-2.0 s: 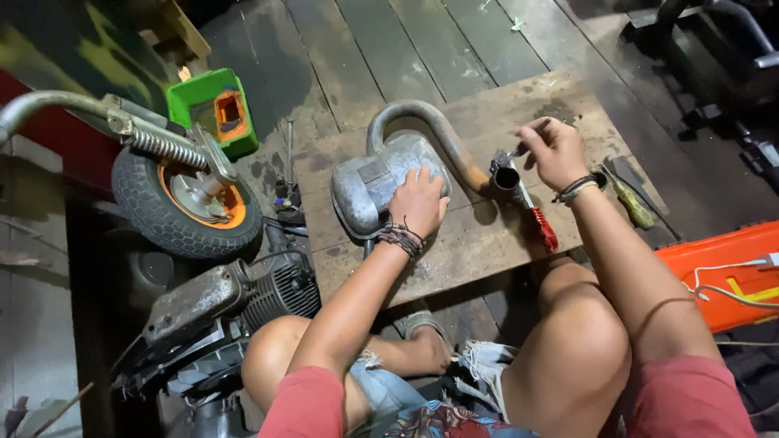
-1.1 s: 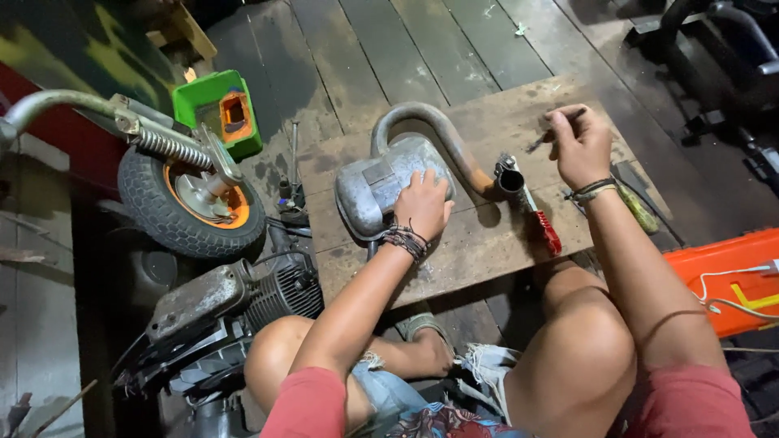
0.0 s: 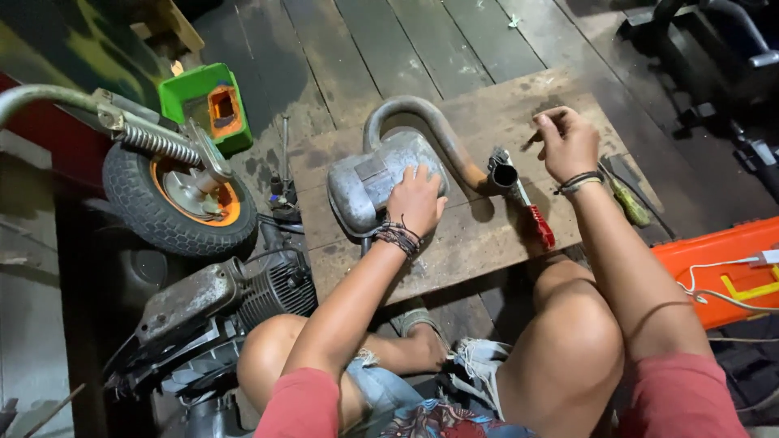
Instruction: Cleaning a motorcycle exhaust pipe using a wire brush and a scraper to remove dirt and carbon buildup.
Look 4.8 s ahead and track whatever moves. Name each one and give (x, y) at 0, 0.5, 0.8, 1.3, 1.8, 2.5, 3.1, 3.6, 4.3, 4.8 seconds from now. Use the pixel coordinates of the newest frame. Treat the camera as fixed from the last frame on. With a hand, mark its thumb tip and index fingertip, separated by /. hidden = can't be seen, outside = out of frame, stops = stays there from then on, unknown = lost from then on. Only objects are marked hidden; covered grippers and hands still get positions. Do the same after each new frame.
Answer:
thin metal scraper: (544, 130) (528, 135) (541, 131) (520, 134) (550, 133) (522, 138) (525, 132) (515, 143) (487, 154) (499, 132)
right hand: (539, 120)/(533, 118) (527, 122)/(520, 122) (543, 115)/(532, 116) (521, 121)/(514, 122) (537, 121)/(529, 122) (522, 127)/(514, 127) (526, 118)/(520, 125) (510, 128)/(510, 133) (484, 149)/(486, 146) (494, 126)/(502, 131)

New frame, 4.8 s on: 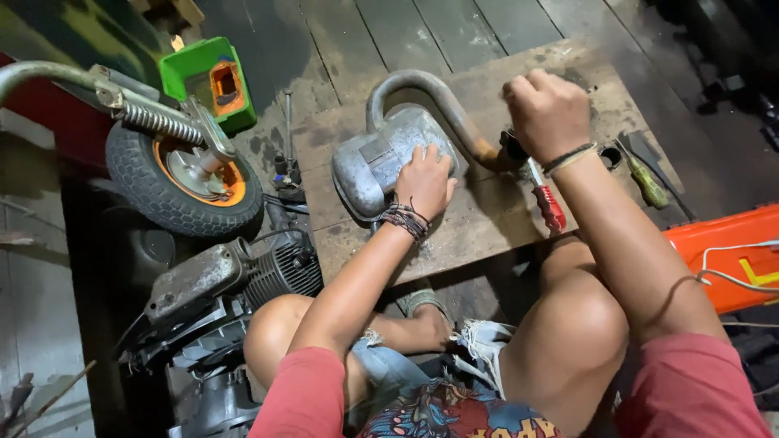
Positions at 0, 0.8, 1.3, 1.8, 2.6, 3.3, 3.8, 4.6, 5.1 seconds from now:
thin metal scraper: (509, 107) (526, 97) (538, 91) (490, 132) (547, 96) (512, 106) (520, 115) (555, 103) (561, 96)
right hand: (504, 101)/(512, 106) (496, 128)/(506, 132) (524, 94)/(528, 101) (492, 137)/(496, 130) (541, 85)/(541, 92) (510, 103)/(518, 113) (521, 114)/(523, 109) (548, 88)/(544, 97) (562, 80)/(557, 92)

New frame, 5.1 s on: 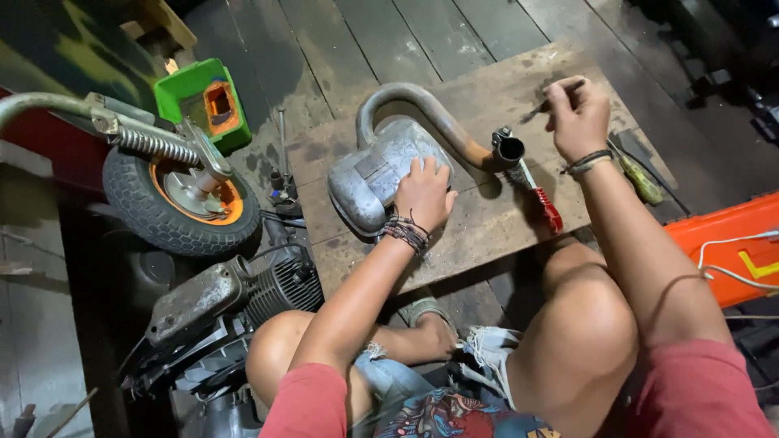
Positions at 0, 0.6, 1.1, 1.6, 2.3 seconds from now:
thin metal scraper: (549, 101) (535, 111) (546, 104) (567, 98) (537, 109)
left hand: (456, 195)/(440, 180) (456, 195)/(439, 181) (456, 198)/(440, 180) (407, 127)/(435, 135) (445, 167)/(465, 156)
right hand: (549, 86)/(545, 98) (533, 95)/(533, 103) (539, 93)/(537, 97) (570, 80)/(560, 90) (532, 97)/(528, 103)

